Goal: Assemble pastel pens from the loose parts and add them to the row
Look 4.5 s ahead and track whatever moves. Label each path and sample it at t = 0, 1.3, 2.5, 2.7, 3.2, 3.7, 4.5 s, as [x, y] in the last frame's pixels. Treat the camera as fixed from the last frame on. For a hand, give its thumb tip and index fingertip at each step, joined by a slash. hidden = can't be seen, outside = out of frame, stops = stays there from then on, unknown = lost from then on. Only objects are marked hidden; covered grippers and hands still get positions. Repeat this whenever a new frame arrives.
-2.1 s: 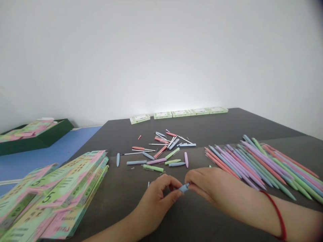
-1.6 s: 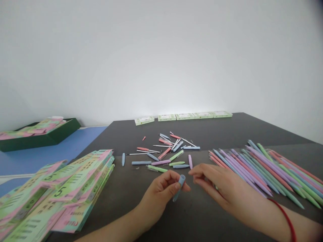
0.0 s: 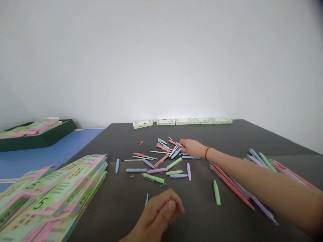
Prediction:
blue pen upper barrel with clear clip: hidden [178, 208] [185, 209] [186, 207] stops
white ink refill: hidden [191, 213] [205, 192] [191, 179] [176, 191] [165, 213] [163, 205]
left hand: [175, 199]/[183, 215] [171, 189]/[174, 197] [173, 212]/[174, 208] [174, 207]/[176, 195] [164, 181]/[164, 187] [172, 188]/[173, 197] [172, 195]/[175, 206]
right hand: [180, 150]/[180, 147] [191, 227]/[195, 230] [206, 201]/[209, 202] [193, 186]/[197, 199] [175, 162]/[177, 171] [173, 154]/[173, 156] [165, 147]/[165, 143]

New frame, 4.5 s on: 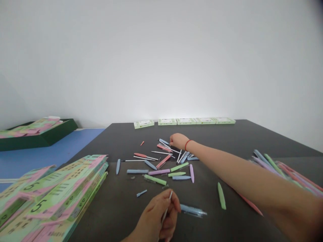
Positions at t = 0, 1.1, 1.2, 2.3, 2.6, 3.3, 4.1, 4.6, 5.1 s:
blue pen upper barrel with clear clip: [193, 210] [193, 210] [193, 210] [193, 210] [193, 210] [206, 223] [191, 208] [195, 214] hidden
white ink refill: [166, 210] [180, 207] [180, 207] [179, 212] [202, 194] [245, 208] [227, 198] [210, 212] [202, 211]
left hand: [175, 198]/[178, 210] [182, 211]/[183, 224] [183, 212]/[184, 223] [173, 192]/[178, 192] [174, 214]/[178, 200] [205, 222]/[200, 219] [194, 216]/[198, 223] [198, 221]/[201, 230] [196, 214]/[195, 228]
right hand: [167, 147]/[167, 143] [182, 199]/[185, 204] [181, 201]/[185, 206] [191, 188]/[191, 190] [211, 179]/[212, 184] [261, 182]/[258, 189] [248, 183]/[242, 186] [217, 205]/[217, 209] [202, 210]/[204, 215]

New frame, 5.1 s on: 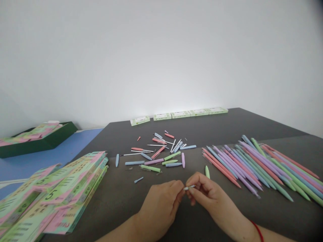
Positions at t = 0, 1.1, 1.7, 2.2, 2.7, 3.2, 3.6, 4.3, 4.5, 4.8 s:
white ink refill: [188, 188] [167, 165] [170, 169] [172, 171] [174, 172] [176, 171] [177, 173] [177, 173] [174, 170] [170, 167]
blue tapered pen barrel: [174, 165] [181, 162] [186, 165] [195, 165] [185, 155] [184, 159] [185, 162] [184, 164] [186, 165] [205, 168]
left hand: [183, 191]/[182, 202] [162, 168]/[162, 173] [163, 172]/[163, 176] [166, 174]/[165, 181] [170, 176]/[168, 184] [173, 175]/[174, 187] [174, 176]/[175, 189] [177, 177]/[178, 192] [174, 173]/[174, 189] [168, 171]/[169, 187]
right hand: [186, 187]/[189, 192] [183, 163]/[183, 164] [188, 165]/[186, 167] [199, 170]/[198, 170] [183, 159]/[188, 167] [180, 164]/[182, 170] [178, 167]/[180, 173] [178, 173]/[180, 179] [184, 173]/[183, 177] [197, 166]/[190, 167]

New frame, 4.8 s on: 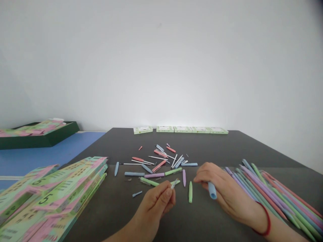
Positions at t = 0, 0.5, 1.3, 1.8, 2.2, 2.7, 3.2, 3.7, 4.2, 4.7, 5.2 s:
blue pen upper barrel with clear clip: hidden hidden hidden hidden hidden hidden hidden hidden hidden [163, 184] [168, 179]
white ink refill: [175, 184] [177, 186] [179, 189] [179, 193] hidden hidden hidden hidden hidden hidden hidden
blue tapered pen barrel: [212, 190] [215, 191] [197, 186] [195, 188] [184, 198] [179, 205] [188, 210] [184, 203] [179, 203] [180, 189] [191, 183]
left hand: [173, 188]/[172, 206] [176, 191]/[175, 208] [175, 193]/[172, 207] [172, 196]/[169, 205] [174, 205]/[174, 204] [168, 210]/[180, 195] [169, 213]/[171, 214] [170, 205]/[177, 192] [168, 205]/[177, 188] [163, 182]/[165, 178] [162, 178]/[160, 178]
right hand: [203, 186]/[196, 187] [206, 189]/[197, 191] [202, 186]/[200, 191] [200, 189]/[197, 190] [189, 199]/[187, 201] [182, 205]/[184, 209] [182, 217]/[183, 209] [180, 206]/[184, 208] [180, 198]/[184, 219] [182, 189]/[185, 197] [186, 183]/[189, 190]

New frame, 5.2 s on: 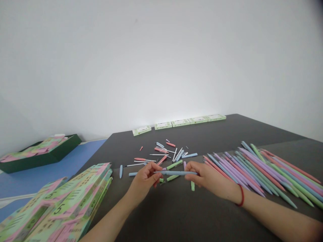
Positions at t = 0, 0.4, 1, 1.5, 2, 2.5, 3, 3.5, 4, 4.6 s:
blue pen upper barrel with clear clip: [169, 173] [170, 174] [166, 168] [166, 169] [165, 173] [194, 160] [201, 163] [208, 166] stops
blue tapered pen barrel: [188, 173] [189, 176] [186, 168] [185, 169] [183, 173] [207, 167] [216, 176] [227, 186] stops
blue tapered pen barrel: [190, 155] [190, 155] [190, 155] [190, 155] [190, 155] [190, 155] [190, 155] [188, 156] [183, 161] [173, 194]
left hand: [163, 173]/[161, 174] [163, 176]/[163, 174] [158, 171]/[158, 169] [159, 171]/[159, 169] [163, 172]/[163, 174] [147, 160]/[151, 163] [176, 190]/[179, 198] [179, 195]/[181, 201] [177, 192]/[178, 188] [178, 193]/[180, 191]
right hand: [186, 174]/[190, 179] [186, 179]/[189, 180] [188, 171]/[190, 175] [187, 172]/[186, 174] [186, 177]/[191, 185] [212, 171]/[215, 175] [211, 176]/[201, 166] [197, 157]/[196, 156] [190, 166]/[191, 167] [181, 191]/[178, 192]

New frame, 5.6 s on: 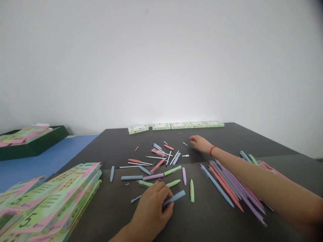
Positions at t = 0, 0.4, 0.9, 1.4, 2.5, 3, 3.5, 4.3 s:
blue tapered pen barrel: [175, 198] [174, 199] [175, 202] [175, 200] [178, 200] [176, 201] [176, 199] [166, 206]
blue pen upper barrel with clear clip: [176, 159] [176, 159] [176, 159] [176, 159] [176, 159] [176, 159] [173, 161] [169, 188]
left hand: [169, 204]/[172, 205] [167, 208]/[172, 204] [168, 209]/[173, 204] [170, 206]/[175, 203] [180, 213]/[181, 199] [175, 209]/[179, 201] [171, 205]/[178, 201] [167, 183]/[168, 187]
right hand: [188, 141]/[187, 139] [180, 133]/[180, 131] [173, 140]/[172, 138] [177, 144]/[174, 141] [129, 149]/[127, 146] [156, 151]/[155, 150] [177, 159]/[176, 160] [174, 198]/[172, 199]

